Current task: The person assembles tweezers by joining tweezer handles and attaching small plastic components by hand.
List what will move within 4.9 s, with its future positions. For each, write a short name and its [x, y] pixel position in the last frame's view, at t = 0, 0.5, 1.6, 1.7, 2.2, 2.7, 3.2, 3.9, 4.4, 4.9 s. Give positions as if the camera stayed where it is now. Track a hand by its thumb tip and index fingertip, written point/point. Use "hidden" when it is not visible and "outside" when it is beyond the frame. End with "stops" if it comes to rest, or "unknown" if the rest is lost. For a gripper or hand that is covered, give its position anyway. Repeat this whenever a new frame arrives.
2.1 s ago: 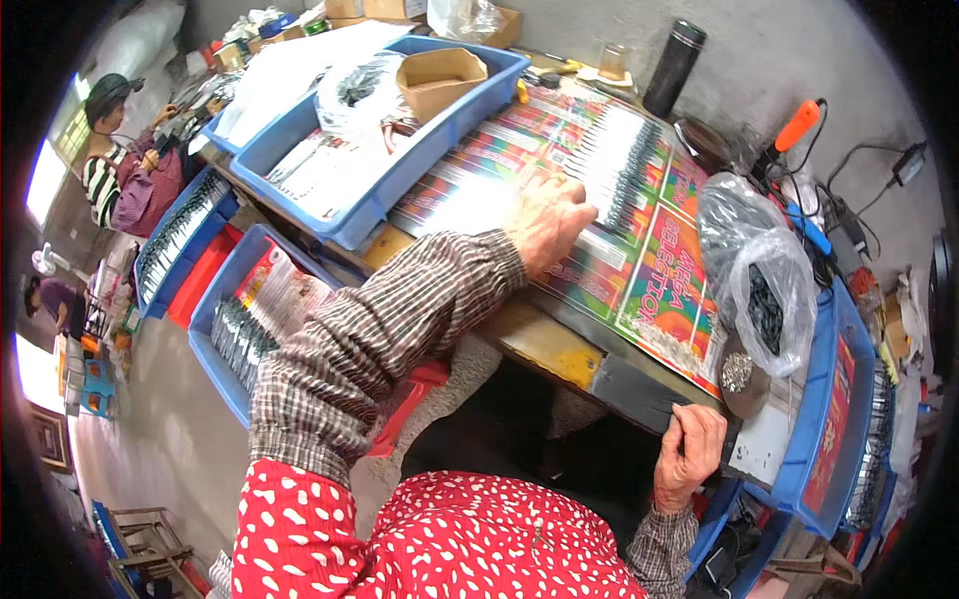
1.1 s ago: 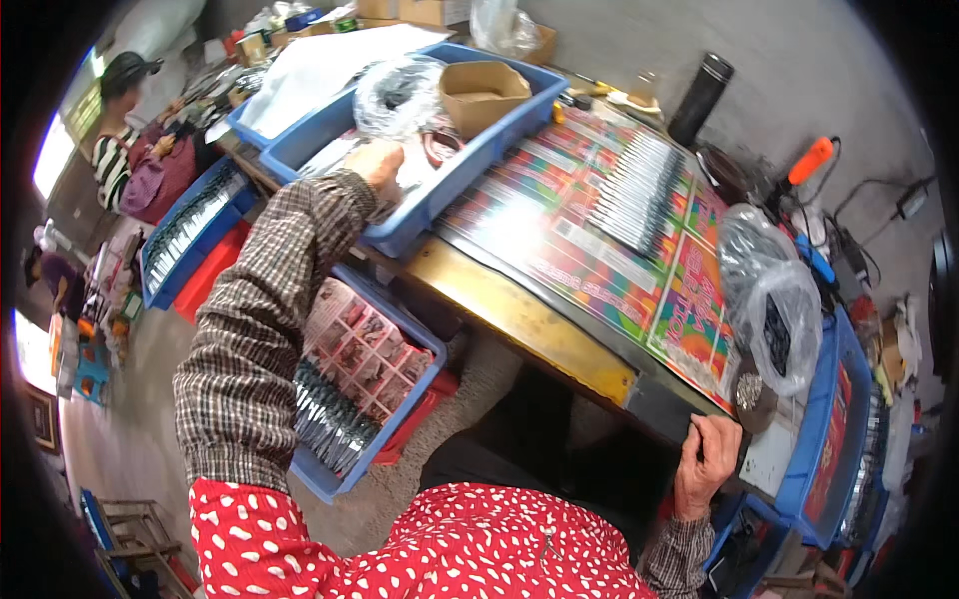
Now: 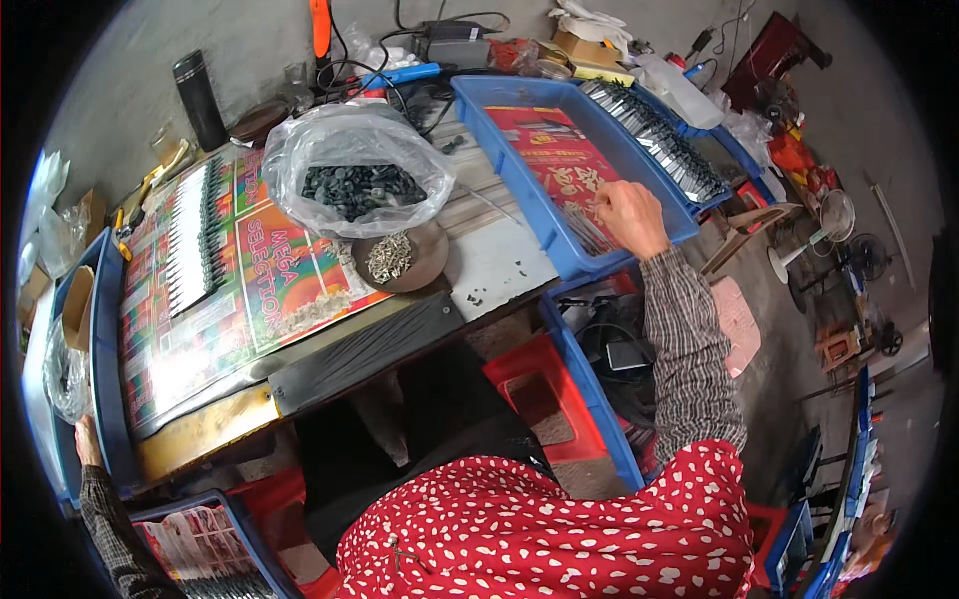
metal tweezer handle: hidden hidden [211, 399] [252, 397] [360, 424] [367, 420] [369, 423] [373, 427] [377, 432] [373, 419]
metal tweezer handle: hidden hidden [576, 189] [552, 214] [397, 398] [382, 412] [381, 413] stops
left hand: [82, 412]/[87, 423] [78, 407]/[80, 418] [216, 421]/[210, 409] [253, 413]/[249, 400] [364, 423]/[363, 413] [374, 420]/[372, 414] [366, 418]/[373, 410] [368, 423]/[377, 415] [370, 423]/[378, 420] [394, 427]/[378, 412]
right hand: [598, 199]/[600, 199] [604, 237]/[613, 229] [573, 215]/[581, 215] [545, 240]/[548, 232] [398, 418]/[371, 377] [386, 433]/[358, 382] [384, 434]/[358, 384] [386, 437]/[359, 389] [386, 435]/[358, 390] [386, 411]/[375, 402]

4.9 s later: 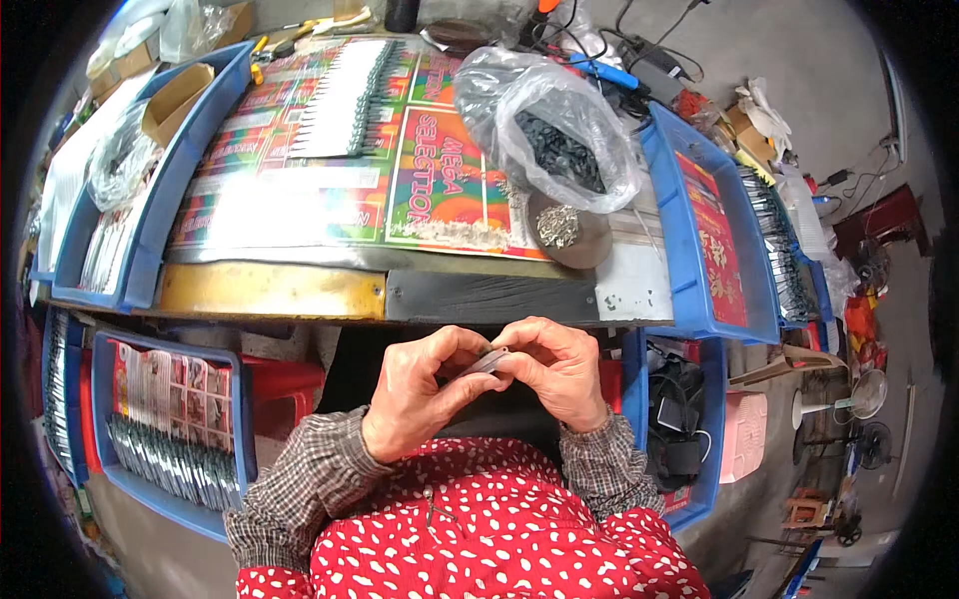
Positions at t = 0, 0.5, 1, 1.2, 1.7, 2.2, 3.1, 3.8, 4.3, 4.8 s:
metal tweezer handle: [479, 364] [460, 345] [439, 341] [440, 340] [448, 354] [473, 377] [471, 382] [460, 397] [461, 401] [454, 382]
metal tweezer handle: [484, 367] [465, 348] [443, 346] [444, 345] [453, 358] [476, 382] [474, 386] [463, 400] [463, 404] [456, 384]
small dark plastic cap: hidden hidden hidden hidden [595, 200] [515, 361] [500, 368] [483, 388] [477, 395] [474, 374]
left hand: [499, 382]/[488, 360] [463, 355]/[462, 335] [439, 353]/[442, 331] [440, 354]/[443, 332] [446, 363]/[448, 343] [473, 391]/[475, 367] [462, 395]/[471, 372] [464, 401]/[466, 380] [461, 408]/[463, 387] [455, 389]/[458, 368]
right hand: [498, 362]/[489, 349] [557, 252]/[556, 244] [569, 162]/[563, 154] [565, 171]/[561, 161] [587, 211]/[585, 195] [522, 358]/[514, 344] [511, 357]/[501, 350] [489, 392]/[478, 376] [483, 397]/[473, 386] [509, 357]/[508, 334]

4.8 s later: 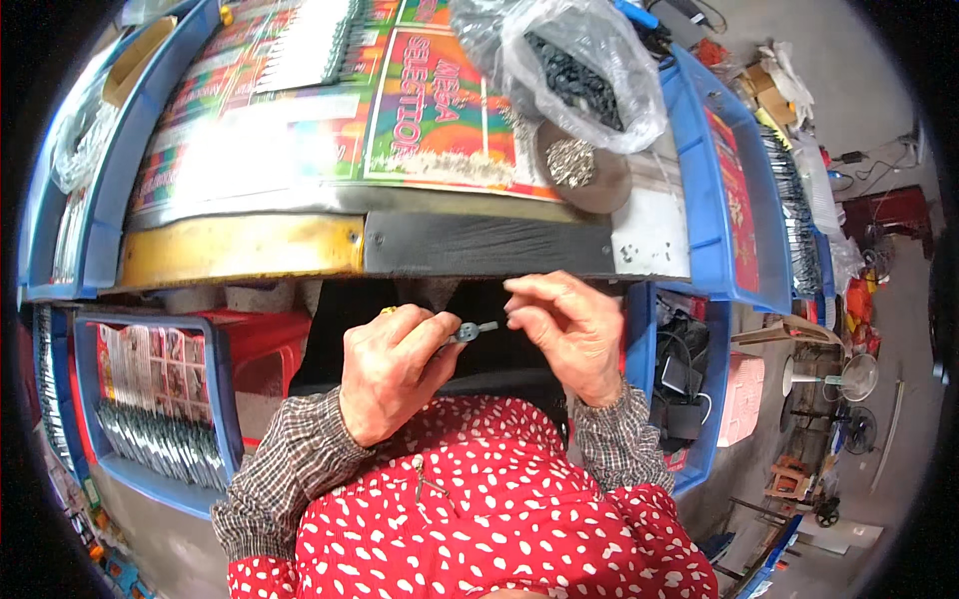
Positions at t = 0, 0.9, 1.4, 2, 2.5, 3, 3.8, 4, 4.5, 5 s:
metal tweezer handle: [448, 340] [423, 314] [429, 325] [451, 344] hidden hidden [437, 318] [435, 320] [437, 329] [446, 342]
metal tweezer handle: [450, 343] [424, 318] [431, 328] [453, 347] hidden hidden [438, 321] [437, 323] [439, 332] [448, 345]
small dark plastic cap: [470, 331] [447, 305] [453, 315] [473, 332] [467, 332] [475, 326] [454, 311] [453, 312] [459, 317] [471, 330]
left hand: [449, 348]/[452, 325] [422, 320]/[428, 297] [430, 331]/[434, 305] [454, 351]/[457, 327] [449, 350]/[455, 324] [450, 339]/[457, 318] [427, 330]/[434, 304] [426, 331]/[432, 305] [439, 338]/[441, 310] [450, 349]/[452, 324]
right hand: [511, 312]/[511, 285] [568, 212]/[578, 189] [582, 213]/[586, 206] [483, 330]/[490, 316] [482, 332]/[484, 316] [499, 327]/[503, 301] [569, 210]/[582, 191] [566, 209]/[575, 195] [583, 227]/[583, 215] [493, 331]/[496, 318]

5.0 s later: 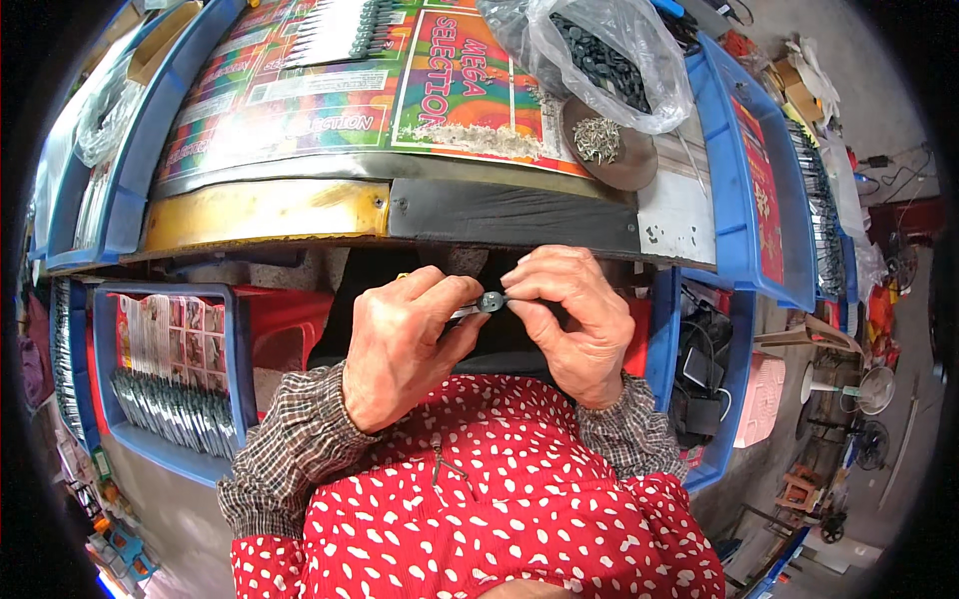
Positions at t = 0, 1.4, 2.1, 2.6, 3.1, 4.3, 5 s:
metal tweezer handle: [466, 311] hidden [332, 75] [327, 73] stops
metal tweezer handle: [468, 314] hidden [333, 79] [327, 75] stops
small dark plastic cap: [491, 301] [441, 229] [354, 68] stops
left hand: [471, 321]/[473, 294] [427, 249]/[423, 228] [323, 87]/[338, 69] [341, 73]/[353, 65] [134, 127]/[140, 115] [109, 185]/[108, 180] [96, 151]/[95, 144]
right hand: [515, 302]/[518, 289] [507, 266]/[503, 233] unknown

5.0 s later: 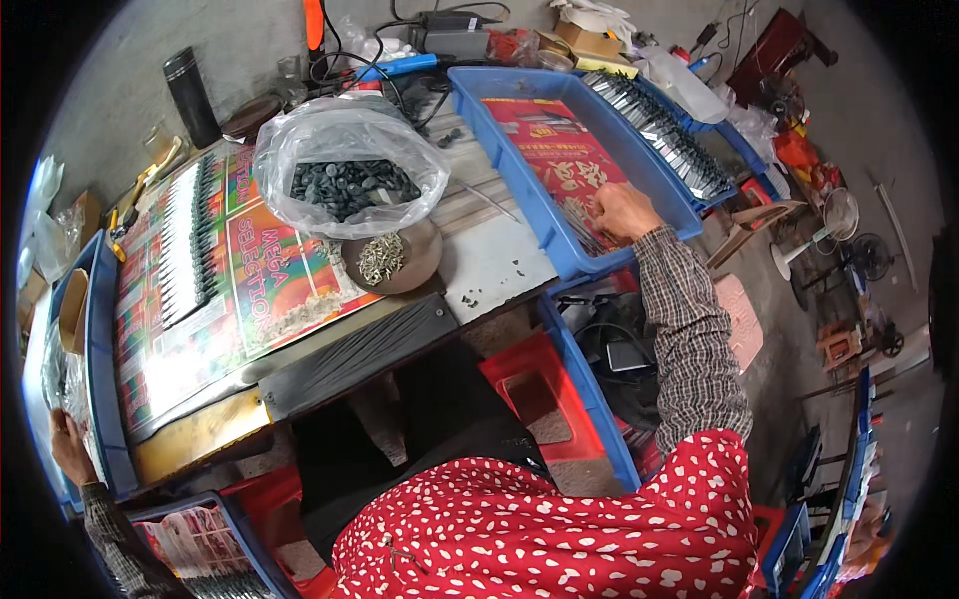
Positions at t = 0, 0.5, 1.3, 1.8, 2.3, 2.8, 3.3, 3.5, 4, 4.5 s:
metal tweezer handle: hidden [145, 390] [340, 432] [350, 434] [350, 434] [355, 435] [361, 433] [363, 434] [370, 432] [366, 467]
metal tweezer handle: hidden hidden [407, 389] [362, 426] [377, 412] [380, 415] [372, 424] [374, 424] [374, 428] [371, 468]
left hand: [66, 416]/[63, 410] [151, 406]/[145, 395] [341, 429]/[342, 419] [348, 430]/[354, 424] [351, 434]/[353, 424] [355, 433]/[357, 425] [359, 432]/[366, 424] [360, 433]/[367, 425] [362, 429]/[372, 425] [373, 456]/[379, 456]
right hand: [598, 220]/[603, 213] [588, 212]/[599, 210] [401, 407]/[398, 395] [365, 444]/[336, 403] [372, 427]/[366, 417] [372, 438]/[367, 416] [367, 448]/[349, 401] [369, 448]/[349, 398] [374, 448]/[351, 395] [368, 442]/[360, 436]

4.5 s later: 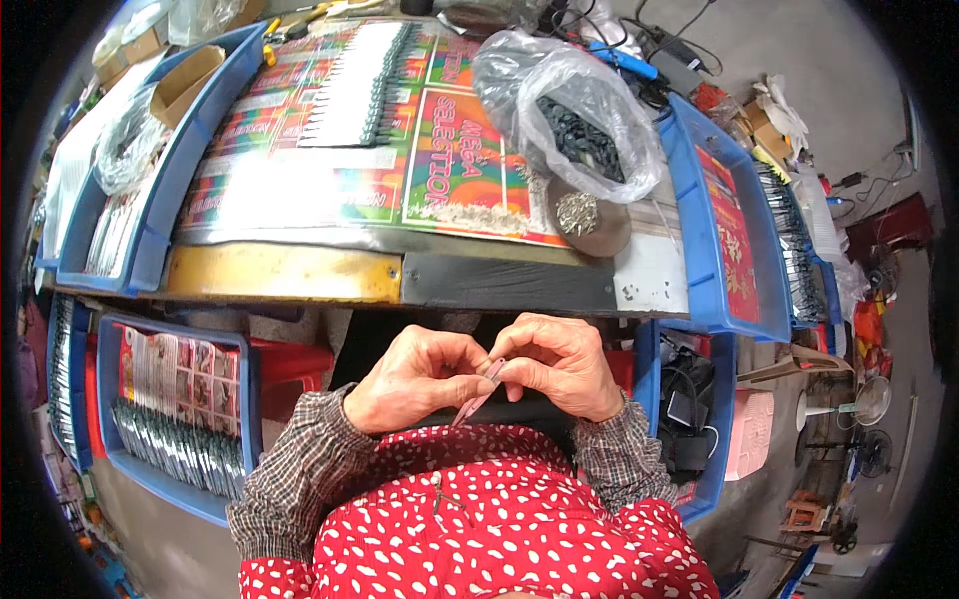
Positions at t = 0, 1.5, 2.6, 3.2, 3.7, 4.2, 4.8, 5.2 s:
metal tweezer handle: [478, 389] [452, 321] [482, 357] [473, 374] [473, 385] [473, 382] [466, 355] [449, 337]
metal tweezer handle: [482, 392] [455, 326] [485, 361] [476, 376] [474, 388] [474, 384] [467, 357] [450, 340]
small dark plastic cap: hidden hidden [517, 342] [498, 364] [493, 378] [491, 375] [488, 347] [472, 330]
left hand: [491, 382]/[492, 385] [449, 333]/[453, 310] [477, 371]/[485, 343] [476, 381]/[479, 358] [477, 390]/[477, 370] [479, 386]/[479, 367] [469, 364]/[474, 340] [454, 342]/[458, 321]
right hand: [500, 366]/[492, 357] [567, 149]/[575, 146] [524, 344]/[515, 325] [509, 363]/[494, 348] [500, 378]/[486, 366] [499, 376]/[486, 364] [576, 286]/[583, 265] [580, 256]/[599, 228]

